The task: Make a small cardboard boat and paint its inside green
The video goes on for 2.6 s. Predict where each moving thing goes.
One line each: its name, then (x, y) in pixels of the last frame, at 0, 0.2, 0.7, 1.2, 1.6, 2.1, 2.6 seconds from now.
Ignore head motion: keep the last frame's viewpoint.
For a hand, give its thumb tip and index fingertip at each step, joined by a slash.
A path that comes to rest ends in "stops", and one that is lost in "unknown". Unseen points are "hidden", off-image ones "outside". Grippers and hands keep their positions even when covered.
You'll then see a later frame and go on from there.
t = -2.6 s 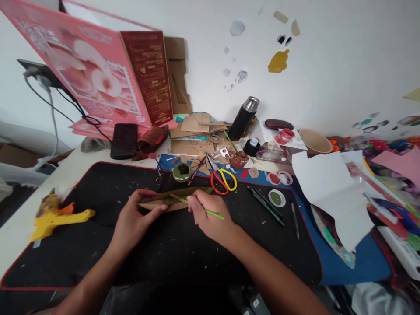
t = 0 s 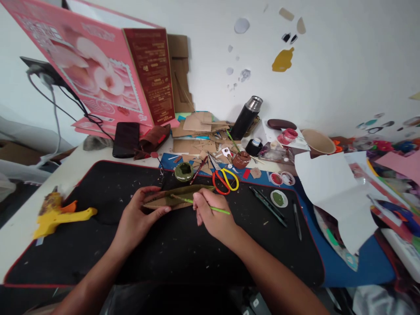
green-handled paintbrush: (200, 204) (194, 205) (195, 203) (194, 205) (194, 207) (197, 203) (209, 203)
right hand: (191, 193)/(193, 210) (185, 194)/(188, 210) (186, 193)/(188, 208) (185, 196)/(188, 212) (186, 196)/(188, 212) (188, 192)/(190, 209) (201, 191)/(203, 207)

